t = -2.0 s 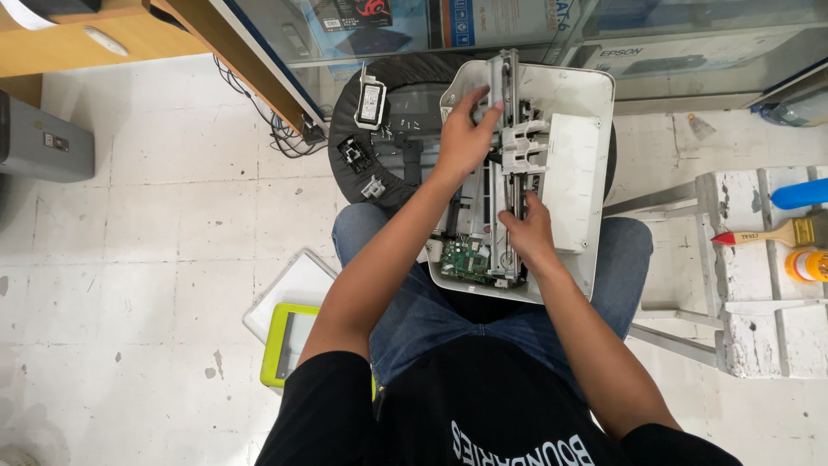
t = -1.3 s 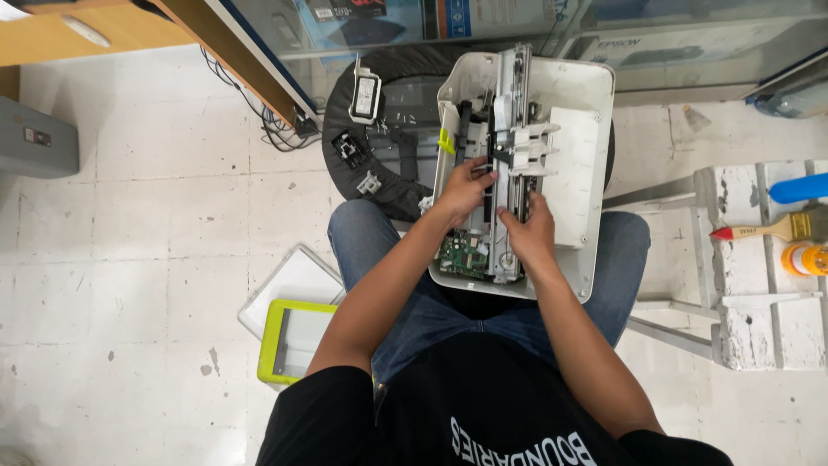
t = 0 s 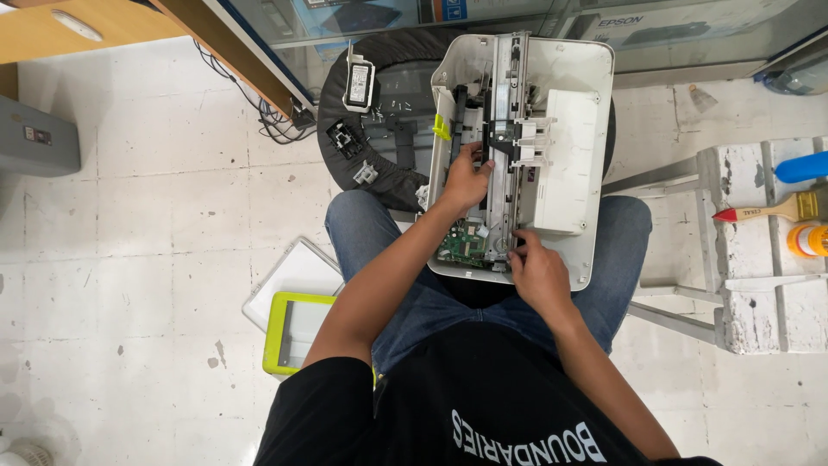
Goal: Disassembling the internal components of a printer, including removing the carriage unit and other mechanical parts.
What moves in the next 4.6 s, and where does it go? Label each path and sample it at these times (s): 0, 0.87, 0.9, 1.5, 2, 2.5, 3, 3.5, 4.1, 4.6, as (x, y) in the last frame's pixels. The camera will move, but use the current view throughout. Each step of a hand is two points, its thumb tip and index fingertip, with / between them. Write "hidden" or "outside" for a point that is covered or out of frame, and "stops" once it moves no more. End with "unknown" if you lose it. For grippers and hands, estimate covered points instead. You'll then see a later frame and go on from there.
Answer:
metal printer carriage rail assembly: (506, 153) (502, 165) (502, 165) (507, 170) stops
left hand: (489, 158)/(478, 143) (485, 172)/(472, 160) (487, 173)/(475, 160) (491, 171)/(481, 161) (494, 172)/(482, 161) (495, 170)/(483, 159) (494, 173)/(481, 161) (496, 171)/(488, 153) (496, 175)/(484, 160) (506, 189)/(485, 165)
right hand: (513, 255)/(516, 234) (504, 265)/(507, 240) (503, 266)/(506, 241) (510, 267)/(518, 237) (517, 262)/(523, 236) (517, 260)/(522, 238) (502, 261)/(515, 238) (498, 260)/(513, 234) (495, 262)/(514, 236) (526, 243)/(542, 227)

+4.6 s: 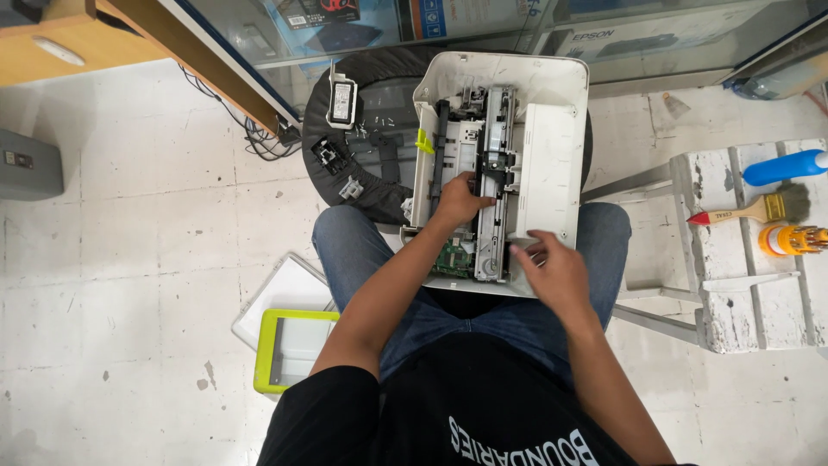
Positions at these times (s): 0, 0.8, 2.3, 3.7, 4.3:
right hand: (514, 250)/(529, 234) (563, 212)/(579, 202) (556, 218)/(582, 203) (507, 261)/(512, 258) (515, 261)/(517, 258)

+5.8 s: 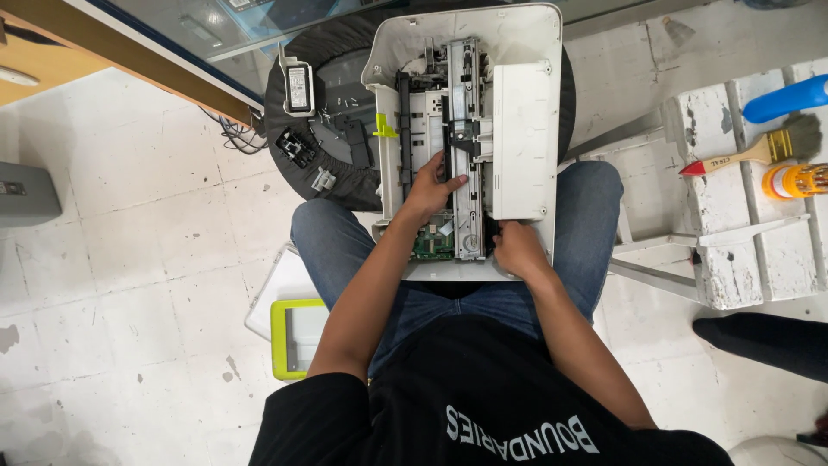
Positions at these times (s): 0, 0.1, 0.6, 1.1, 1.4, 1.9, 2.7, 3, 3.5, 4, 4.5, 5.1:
right hand: (496, 237)/(500, 228) (495, 238)/(500, 229) (496, 236)/(501, 228) (496, 232)/(501, 225) (496, 234)/(500, 224) (495, 235)/(500, 226) (494, 237)/(497, 233) (494, 235)/(498, 229) (490, 235)/(496, 226) (484, 229)/(488, 212) (537, 173)/(552, 162) (519, 186)/(559, 153)

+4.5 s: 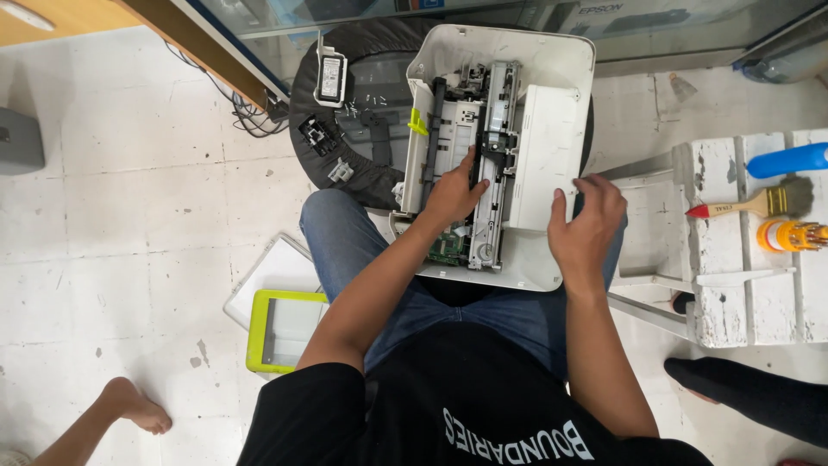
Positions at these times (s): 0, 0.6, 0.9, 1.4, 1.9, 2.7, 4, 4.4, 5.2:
metal printer carriage rail assembly: (494, 164) (494, 164) (495, 163) (484, 176) (484, 176) (484, 176) (478, 188) (468, 181) (467, 185)
open white printer body: (497, 158) (498, 158) (498, 157) (500, 157) (495, 155) (486, 187) (489, 177) stops
left hand: (486, 183)/(471, 150) (476, 174)/(464, 153) (478, 178)/(469, 164) (389, 165)/(385, 150) (403, 228)/(399, 198) (400, 270)/(398, 238) (479, 221)/(458, 196) (473, 216)/(451, 194) (475, 212)/(454, 194)
right hand: (560, 191)/(576, 182) (539, 201)/(581, 175) (539, 200)/(581, 176) (541, 196)/(569, 182) (549, 179)/(561, 175) (542, 209)/(564, 201) (487, 203)/(475, 159) (487, 202)/(503, 162) (478, 239)/(497, 218)

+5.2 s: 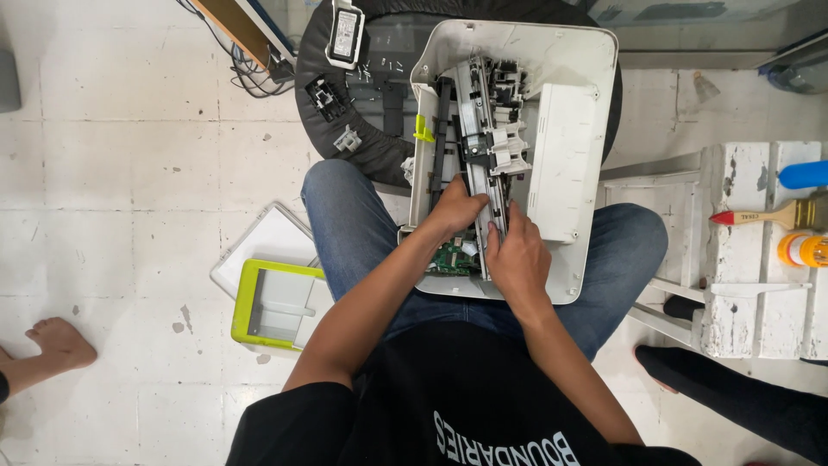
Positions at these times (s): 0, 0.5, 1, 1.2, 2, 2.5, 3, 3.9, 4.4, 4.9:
metal printer carriage rail assembly: (484, 166) (482, 152) (522, 159) (534, 151) (531, 154) (494, 159) (449, 166) (422, 170) (404, 143) (382, 158)
left hand: (489, 196)/(467, 174) (482, 194)/(470, 182) (505, 203)/(509, 174) (521, 204)/(505, 168) (492, 250)/(491, 239) (491, 177)/(486, 161) (431, 136)/(450, 143) (389, 157)/(404, 158) (377, 145)/(365, 167) (348, 160)/(344, 169)
right hand: (491, 225)/(513, 205) (489, 224)/(499, 207) (507, 222)/(540, 197) (520, 215)/(551, 194) (517, 213)/(541, 200) (504, 217)/(519, 202) (522, 245)/(508, 234) (507, 267)/(495, 239) (488, 255)/(486, 237) (531, 265)/(526, 252)

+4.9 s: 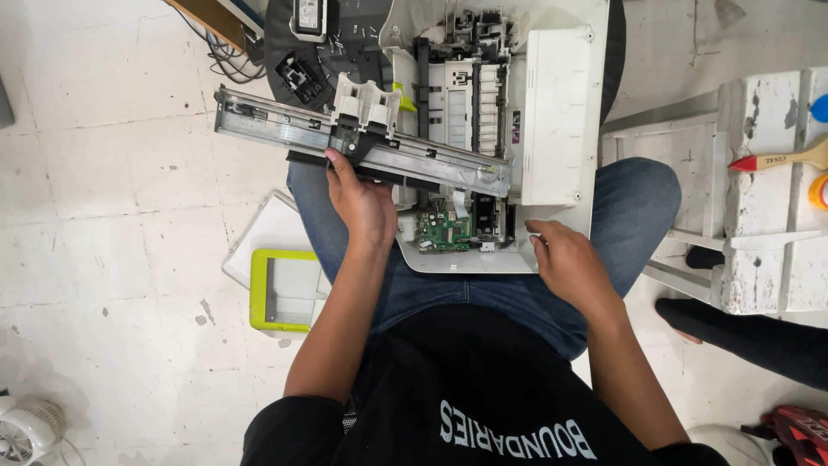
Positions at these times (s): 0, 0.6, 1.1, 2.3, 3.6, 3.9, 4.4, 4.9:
left hand: (324, 148)/(326, 155) (326, 164)/(338, 150) (328, 165)/(335, 158) (328, 169)/(340, 156) stops
right hand: (533, 239)/(527, 225) (512, 240)/(510, 235) (490, 238)/(494, 226) (488, 231)/(484, 216) (495, 235)/(485, 225) (497, 234)/(487, 226) (492, 237)/(487, 238) (484, 253)/(486, 231)

